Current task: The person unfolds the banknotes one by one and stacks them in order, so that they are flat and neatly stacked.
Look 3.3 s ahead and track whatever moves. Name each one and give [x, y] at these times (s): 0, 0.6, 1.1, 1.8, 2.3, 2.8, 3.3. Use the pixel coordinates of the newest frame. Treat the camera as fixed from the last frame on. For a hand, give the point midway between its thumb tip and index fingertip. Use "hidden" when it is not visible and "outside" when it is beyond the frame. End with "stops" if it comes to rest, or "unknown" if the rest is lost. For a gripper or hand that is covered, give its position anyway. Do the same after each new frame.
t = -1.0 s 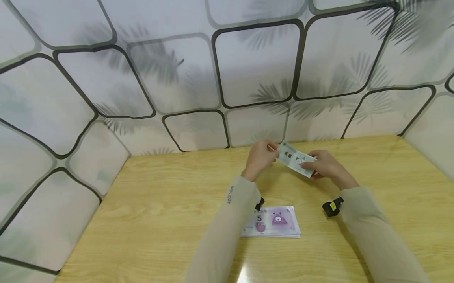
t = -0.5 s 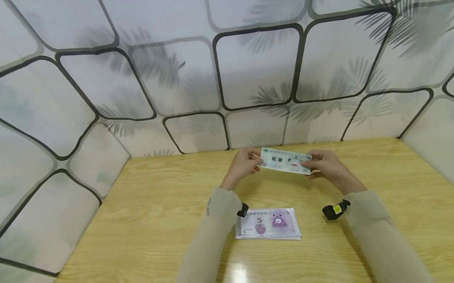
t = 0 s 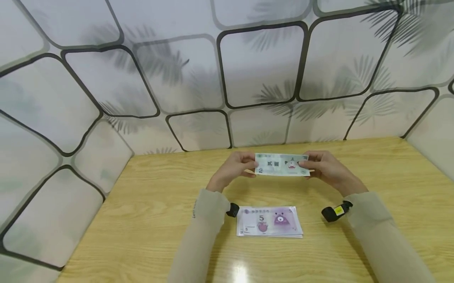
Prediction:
pale green toy banknote: [282, 164] [275, 169] [272, 171] [268, 174] [269, 180] [269, 194] [270, 214]
left hand: [259, 165] [255, 165] [251, 164] [244, 172] [244, 178] [248, 187] [250, 205]
right hand: [297, 163] [290, 168] [286, 171] [285, 174] [285, 176] [286, 187] [286, 207]

